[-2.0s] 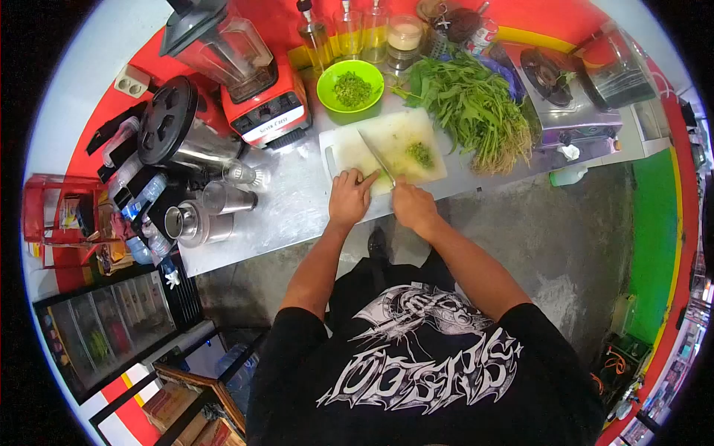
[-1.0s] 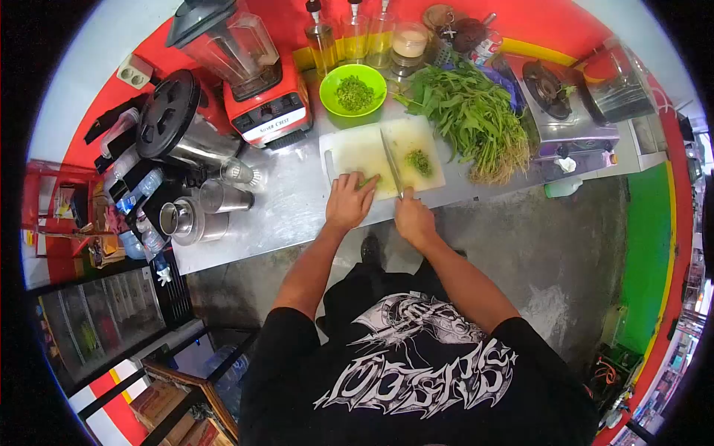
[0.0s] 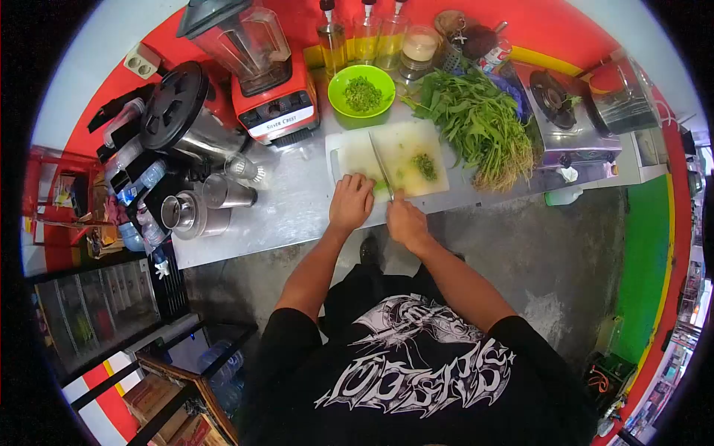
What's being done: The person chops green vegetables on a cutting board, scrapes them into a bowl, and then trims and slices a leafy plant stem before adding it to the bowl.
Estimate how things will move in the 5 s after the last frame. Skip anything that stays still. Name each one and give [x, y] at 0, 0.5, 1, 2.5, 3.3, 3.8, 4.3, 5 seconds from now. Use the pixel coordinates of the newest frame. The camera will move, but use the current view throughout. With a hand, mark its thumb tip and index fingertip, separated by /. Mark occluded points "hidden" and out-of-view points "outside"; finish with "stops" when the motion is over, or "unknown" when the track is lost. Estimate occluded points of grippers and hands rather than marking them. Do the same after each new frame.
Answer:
kitchen knife: [382, 166] [379, 164] [378, 162] [372, 167] [370, 167] [371, 167] [405, 162] [380, 171]
right hand: [391, 202]/[399, 199] [388, 200]/[397, 192] [392, 200]/[396, 193] [387, 207]/[395, 194] [382, 208]/[392, 198] [380, 202]/[391, 195] [410, 198]/[421, 190] [396, 207]/[401, 200]

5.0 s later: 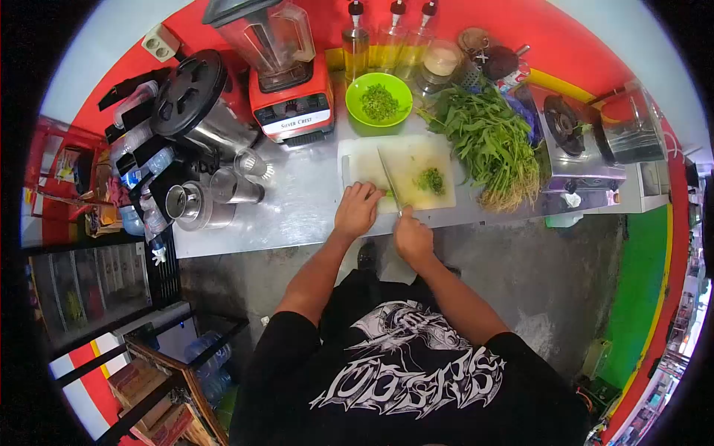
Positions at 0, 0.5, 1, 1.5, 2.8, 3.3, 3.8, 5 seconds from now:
kitchen knife: [390, 182] [388, 180] [386, 177] [385, 180] [382, 182] [379, 179] [376, 176] [411, 179]
right hand: [402, 219]/[408, 212] [400, 219]/[407, 213] [402, 216]/[405, 204] [400, 224]/[403, 211] [395, 224]/[400, 211] [395, 220]/[398, 211] [391, 216]/[395, 207] [414, 216]/[425, 207]

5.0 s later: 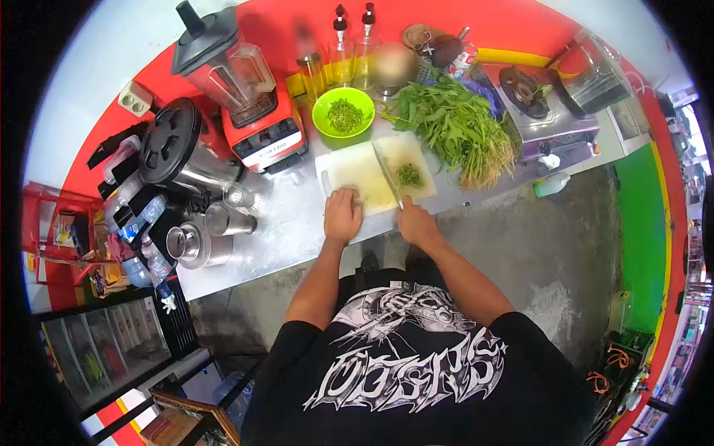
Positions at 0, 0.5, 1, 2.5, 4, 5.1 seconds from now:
kitchen knife: [388, 178] [361, 187] [358, 186] [354, 185] [352, 191] [355, 193]
left hand: [356, 204]/[355, 194] [358, 202]/[355, 193] [358, 202]/[355, 193] [357, 201]/[352, 190] [354, 201]/[346, 186] [330, 210]/[322, 202]
right hand: [400, 212]/[408, 202] [377, 219]/[386, 211] [379, 216]/[382, 207] [374, 217]/[378, 208] [375, 225]/[378, 211] [376, 225]/[379, 215]

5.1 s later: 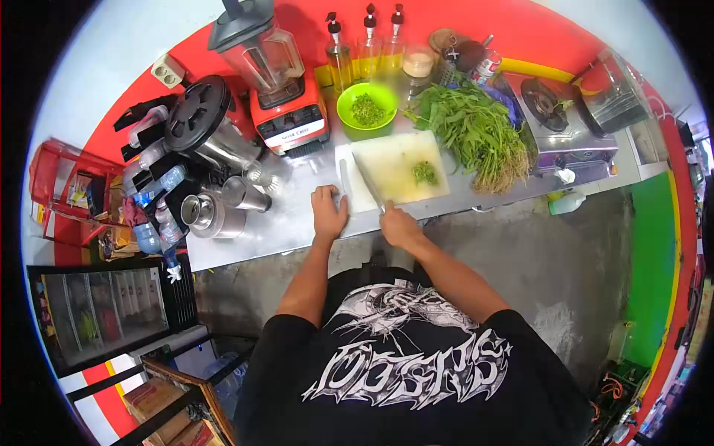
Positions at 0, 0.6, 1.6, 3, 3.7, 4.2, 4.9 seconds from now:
kitchen knife: [370, 184] [412, 179] [462, 173] [396, 133] [384, 109] [391, 129] [381, 105]
white cutting board: [392, 171] [392, 171] [404, 185] [368, 171] [376, 158] [381, 154] [384, 156]
pile of chopped greens: [424, 173] [426, 173] [448, 186] [371, 131] [368, 105] stops
left hand: [345, 197]/[337, 188] [343, 184]/[333, 185] [357, 206]/[370, 194] [387, 215]/[371, 196] [394, 199]/[380, 179] [396, 194]/[384, 175] [396, 195]/[387, 178]
right hand: [387, 217]/[391, 208] [422, 206]/[430, 197] [467, 198]/[472, 202] [427, 123]/[417, 116] [406, 103]/[400, 98] [420, 121]/[412, 116] [409, 106]/[405, 101]

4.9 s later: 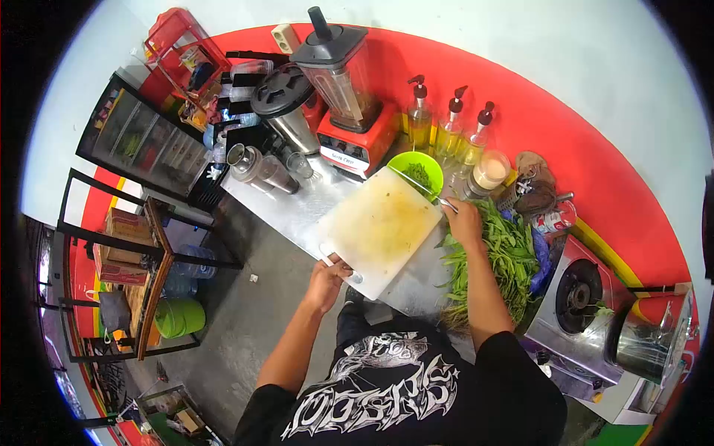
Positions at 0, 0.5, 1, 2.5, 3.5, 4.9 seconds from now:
kitchen knife: [423, 187] [414, 210] [407, 209] [422, 183] [431, 204] [446, 266]
white cutting board: [375, 232] [367, 234] [364, 241] [400, 249] [366, 236] [378, 253]
left hand: [347, 268]/[354, 250] [338, 273]/[343, 251] [339, 278]/[345, 257] [358, 267]/[372, 253] [329, 254]/[341, 235] [334, 237]/[346, 228]
right hand: [445, 205]/[447, 199] [441, 223]/[442, 213] [435, 218]/[434, 208] [436, 199]/[444, 199] [454, 226]/[457, 213] [430, 289]/[431, 290]

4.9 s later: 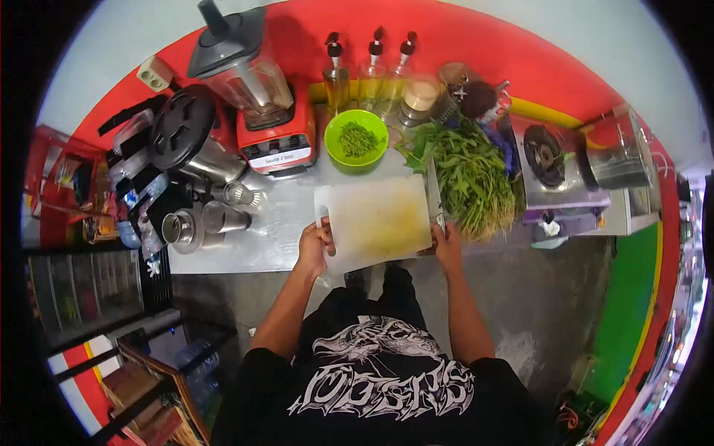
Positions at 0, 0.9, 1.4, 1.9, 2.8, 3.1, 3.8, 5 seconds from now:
kitchen knife: [435, 194] [415, 195] [419, 198] [419, 198] [419, 198] [419, 198] hidden [414, 196]
single leafy plant stem: hidden hidden hidden hidden [516, 182] [543, 180] [487, 209] [360, 222]
left hand: [327, 235]/[332, 220] [324, 218]/[314, 200] [372, 201]/[379, 190] [478, 207]/[487, 201] [493, 201]/[500, 192] [513, 190]/[518, 177] [490, 219]/[504, 204] [354, 222]/[356, 220]
right hand: [435, 222]/[433, 223] [415, 217]/[423, 207] [466, 201]/[465, 197] [500, 196]/[500, 192] [514, 189]/[512, 187] [540, 196]/[536, 193] [486, 215]/[482, 204] [411, 216]/[422, 204]

